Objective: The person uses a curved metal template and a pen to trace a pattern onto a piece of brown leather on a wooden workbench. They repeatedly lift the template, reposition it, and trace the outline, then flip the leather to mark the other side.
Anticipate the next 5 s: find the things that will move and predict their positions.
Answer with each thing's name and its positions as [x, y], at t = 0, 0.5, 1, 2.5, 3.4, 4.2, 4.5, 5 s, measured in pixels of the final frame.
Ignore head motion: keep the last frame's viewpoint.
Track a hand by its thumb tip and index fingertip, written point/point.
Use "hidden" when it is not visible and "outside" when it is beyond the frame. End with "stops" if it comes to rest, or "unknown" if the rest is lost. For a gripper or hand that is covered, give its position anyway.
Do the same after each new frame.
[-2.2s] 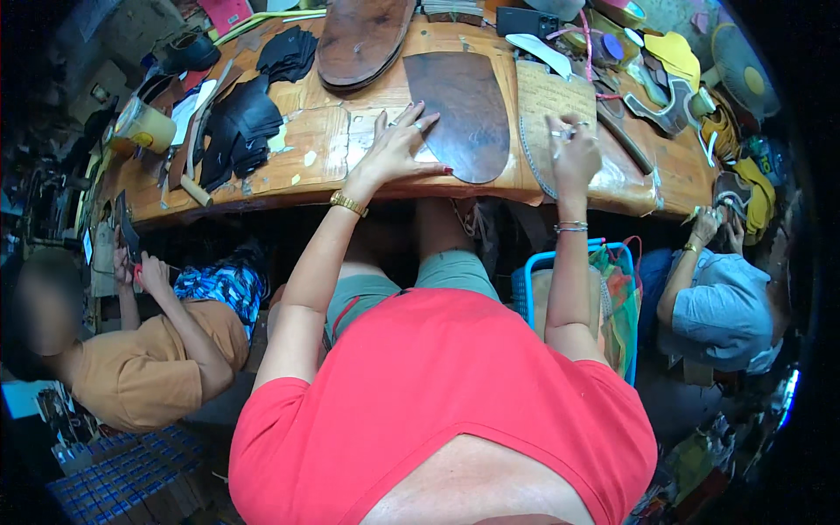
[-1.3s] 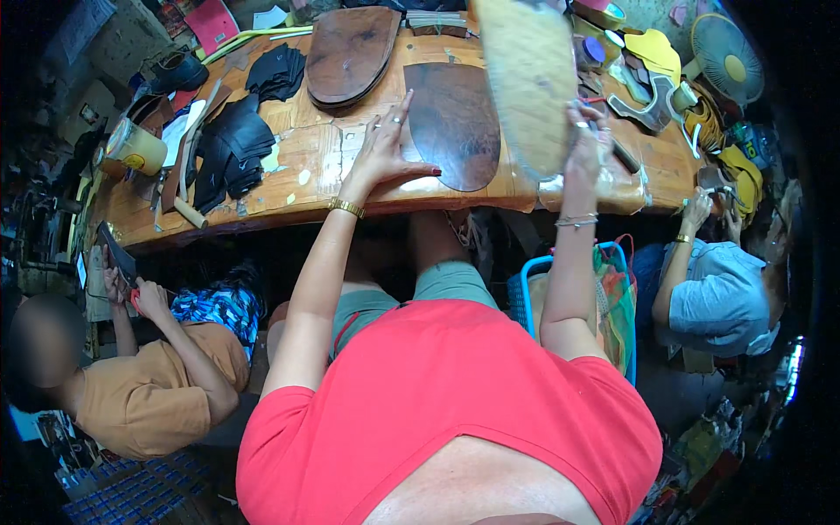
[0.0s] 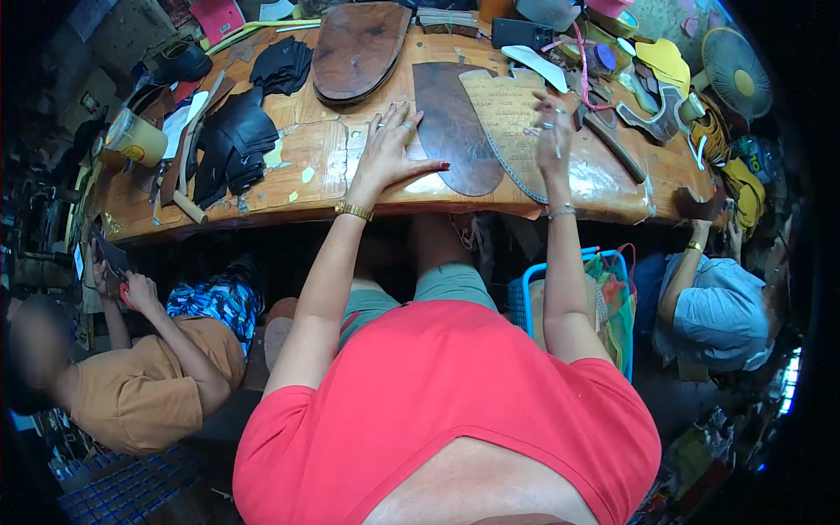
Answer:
marking pen: [549, 112] [461, 95] [457, 99] [452, 91] [453, 91] [583, 104] [628, 126] [623, 125]
right hand: [546, 107]/[534, 105] [450, 98]/[449, 100] [444, 103]/[446, 104] [441, 91]/[443, 98] [444, 91]/[444, 100] [563, 97]/[558, 93] [621, 116]/[618, 112] [617, 116]/[617, 121]

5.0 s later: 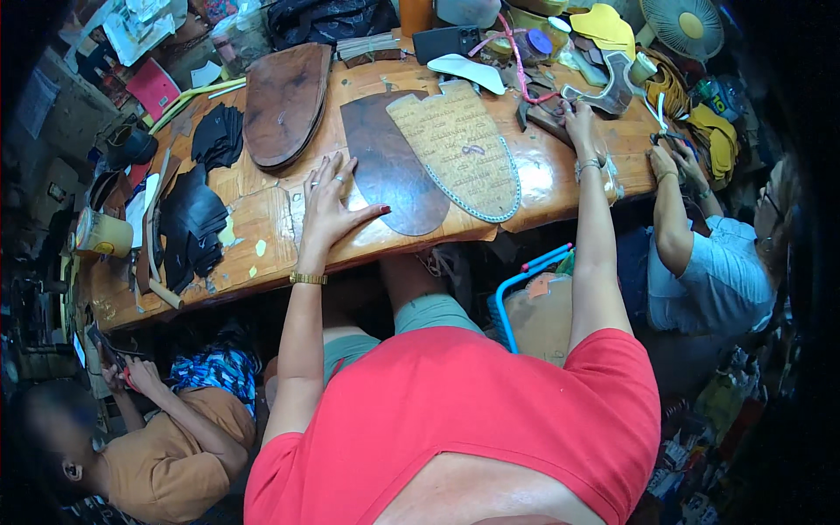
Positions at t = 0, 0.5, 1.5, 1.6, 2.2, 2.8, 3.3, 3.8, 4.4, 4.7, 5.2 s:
tan curved pattern template: [459, 148] [459, 148] [459, 148] [459, 148] [459, 148] [454, 153] [422, 129] [396, 156] [398, 157] stops
marking pen: [571, 106] [574, 107] [387, 132] [386, 133] [434, 107] [509, 138] [488, 107] [448, 126] [459, 144] stops
right hand: [563, 99]/[564, 104] [565, 104]/[568, 107] [378, 138]/[378, 141] [377, 139]/[378, 142] [427, 106]/[419, 110] [488, 142]/[499, 133] [460, 114]/[471, 101] [433, 142]/[441, 134] [443, 164]/[449, 149] [443, 170]/[449, 153] [444, 171]/[449, 154]

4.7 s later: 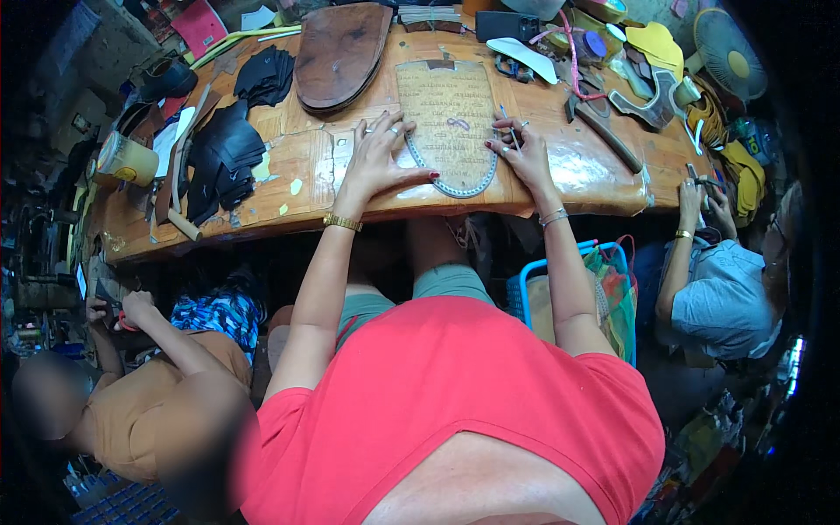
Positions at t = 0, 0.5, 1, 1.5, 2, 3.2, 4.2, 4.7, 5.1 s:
marking pen: [509, 126] [509, 127] [510, 128] [511, 127] [511, 127] [510, 127] [507, 127] [507, 121] [467, 47]
right hand: [491, 143]/[498, 129] [491, 145]/[498, 129] [491, 144]/[498, 129] [491, 143]/[498, 128] [491, 143]/[497, 128] [490, 146]/[498, 130] [490, 143]/[497, 130] [497, 129]/[499, 120] [470, 42]/[463, 39]

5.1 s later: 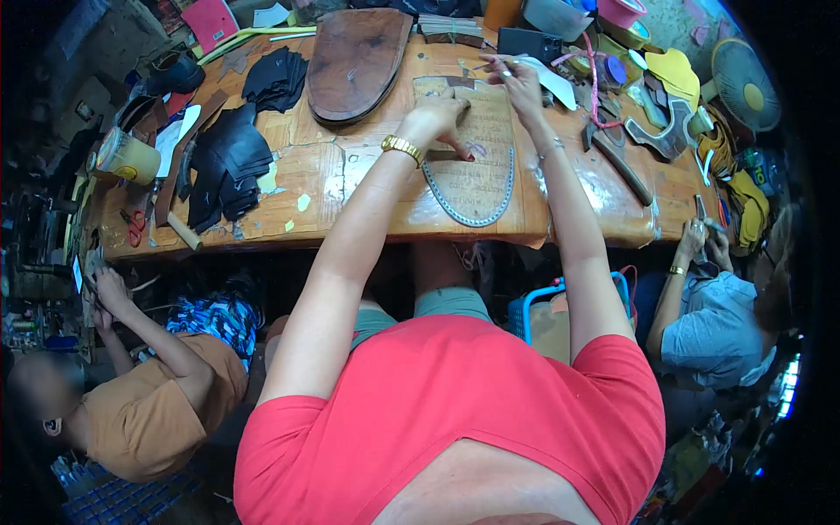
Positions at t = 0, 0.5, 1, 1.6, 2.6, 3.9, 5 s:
marking pen: [488, 64] [436, 57] [432, 59] [456, 62] [485, 70] [505, 67] [521, 139]
right hand: [492, 60]/[484, 56] [426, 60]/[426, 63] [425, 61]/[426, 62] [447, 65]/[454, 68] [478, 75]/[482, 76] [499, 68]/[501, 72] [513, 137]/[515, 138]

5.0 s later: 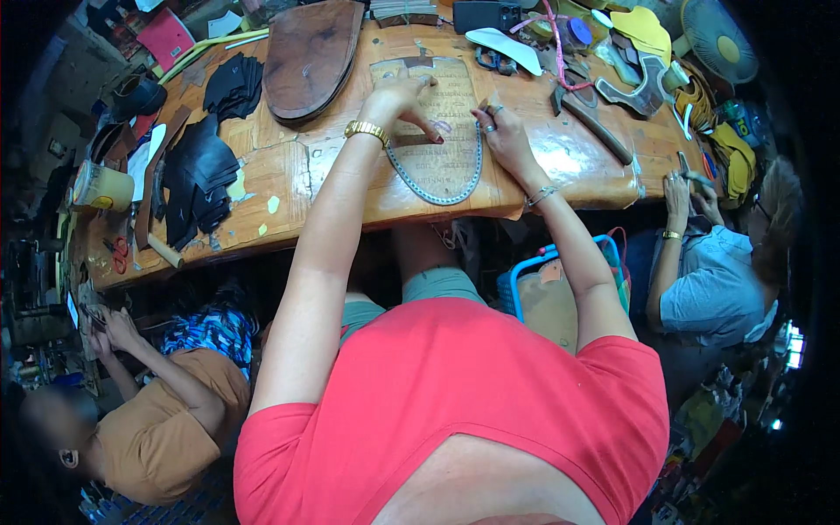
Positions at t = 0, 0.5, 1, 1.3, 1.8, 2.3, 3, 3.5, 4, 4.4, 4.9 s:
marking pen: [487, 112] [500, 112] [493, 117] [487, 119] [500, 122] [491, 130] [499, 137] [496, 150] [501, 150] [509, 139] [506, 146]
right hand: [478, 110]/[481, 110] [496, 105]/[491, 112] [486, 112]/[484, 115] [483, 116]/[483, 118] [491, 118]/[488, 126] [483, 127]/[483, 128] [487, 133]/[485, 140] [484, 148]/[483, 150] [490, 145]/[489, 155] [506, 137]/[501, 136] [494, 143]/[493, 148]

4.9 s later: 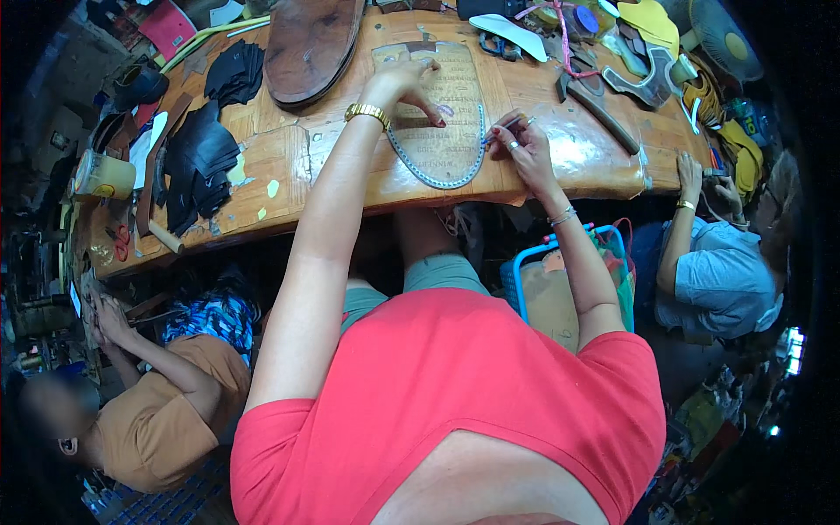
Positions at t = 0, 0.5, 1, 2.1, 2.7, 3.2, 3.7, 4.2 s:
marking pen: [509, 131] [498, 135] [499, 136] [512, 128] [500, 139] [485, 154] stops
right hand: [497, 128]/[497, 132] [484, 142]/[489, 140] [482, 144]/[486, 144] [503, 123]/[501, 128] [483, 144]/[483, 150] [473, 156]/[476, 157] [477, 151]/[481, 159] [472, 154]/[474, 159]

